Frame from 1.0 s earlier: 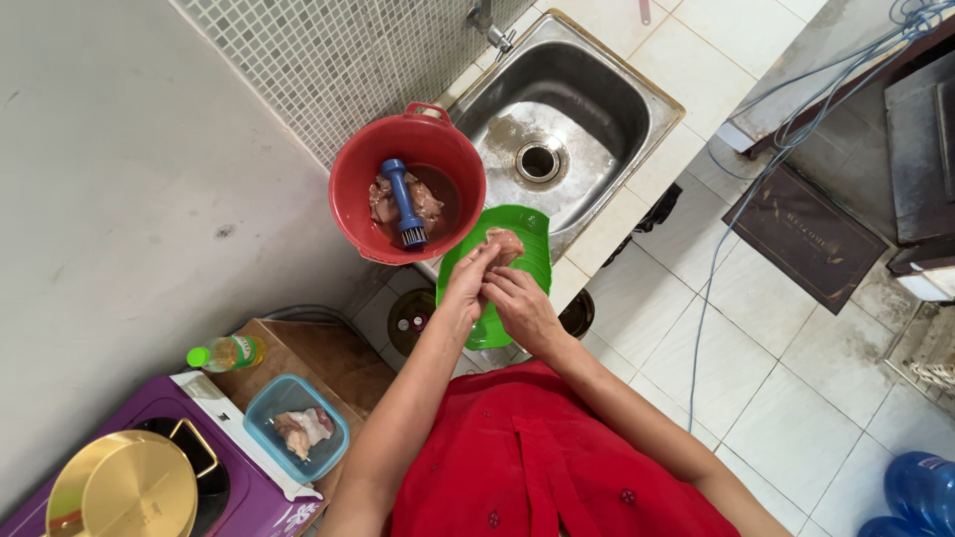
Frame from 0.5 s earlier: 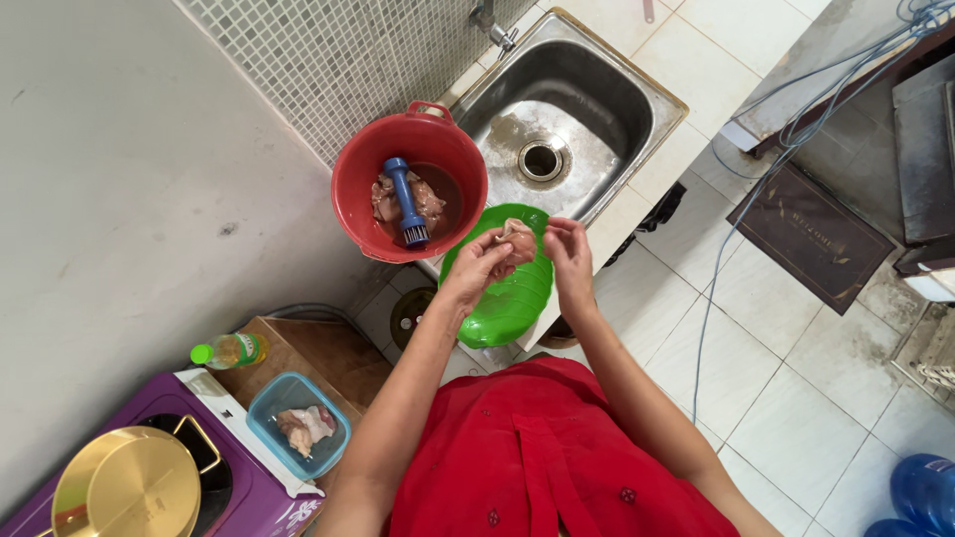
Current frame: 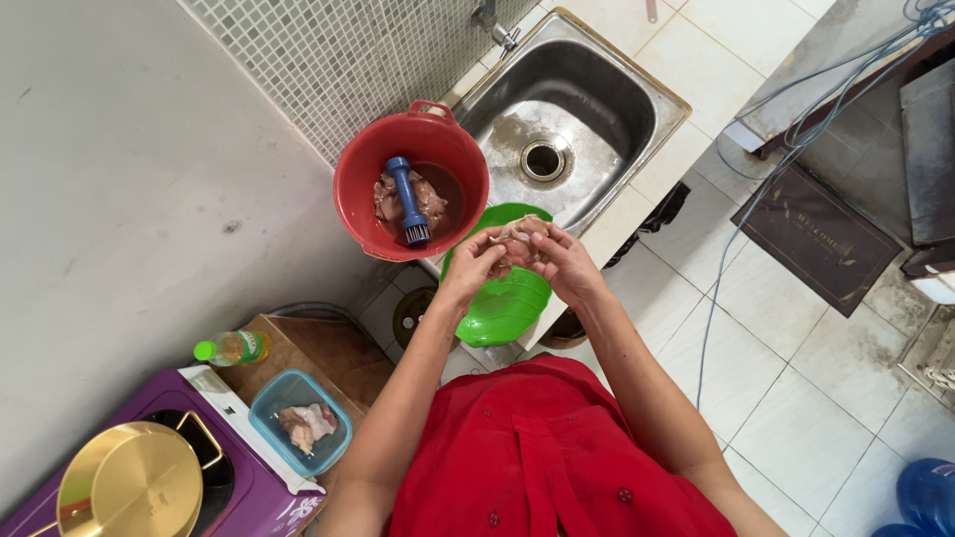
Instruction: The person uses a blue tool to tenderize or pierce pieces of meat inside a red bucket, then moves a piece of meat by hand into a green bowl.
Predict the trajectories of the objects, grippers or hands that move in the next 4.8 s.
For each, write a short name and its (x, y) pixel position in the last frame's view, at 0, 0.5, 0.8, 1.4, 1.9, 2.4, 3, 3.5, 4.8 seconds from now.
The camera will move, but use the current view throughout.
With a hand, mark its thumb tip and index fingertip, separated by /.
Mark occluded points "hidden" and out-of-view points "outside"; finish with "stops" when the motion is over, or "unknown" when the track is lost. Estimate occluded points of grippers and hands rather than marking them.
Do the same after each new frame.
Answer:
raw chicken piece: (519, 243) (511, 240) (512, 239) (499, 262) (490, 269) (490, 264) (490, 258) (488, 269) (488, 269)
left hand: (503, 245)/(511, 231) (498, 245)/(496, 230) (496, 242)/(494, 229) (482, 269)/(477, 262) (477, 276)/(473, 272) (484, 290)/(459, 263) (506, 315)/(483, 268) (482, 285)/(478, 273) (344, 259)/(348, 251)
right hand: (540, 230)/(524, 222) (529, 229)/(519, 219) (526, 230)/(520, 219) (501, 251)/(497, 246) (490, 262)/(491, 255) (507, 267)/(501, 245) (506, 296)/(493, 261) (482, 278)/(477, 265) (380, 200)/(397, 172)

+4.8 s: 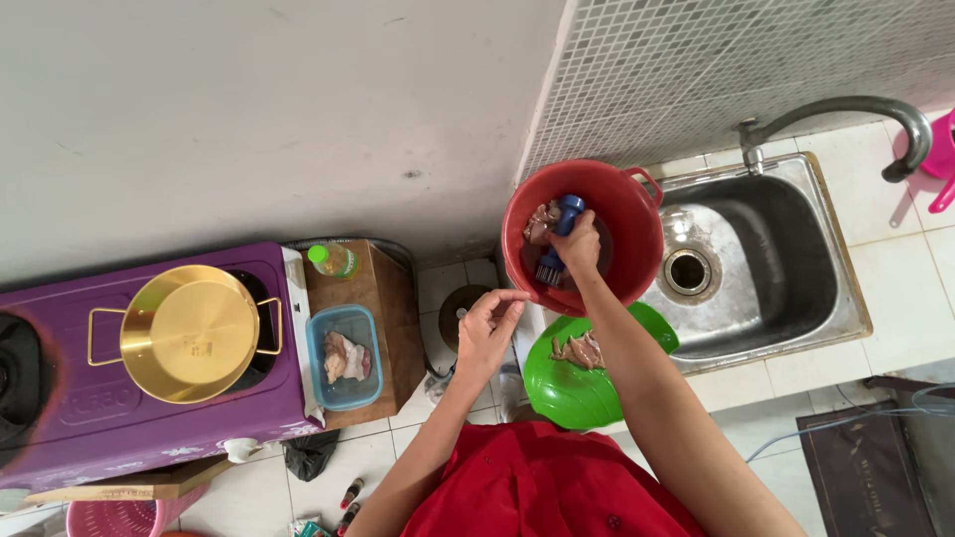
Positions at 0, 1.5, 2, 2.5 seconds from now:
blue meat tenderizer: (560, 239) (671, 394) (658, 381) (627, 369)
left hand: (520, 304)/(525, 297) (655, 413)/(673, 386) (668, 382)/(680, 356) (637, 388)/(647, 350)
right hand: (548, 234)/(580, 220) (650, 390)/(670, 367) (636, 372)/(654, 353) (614, 363)/(631, 343)

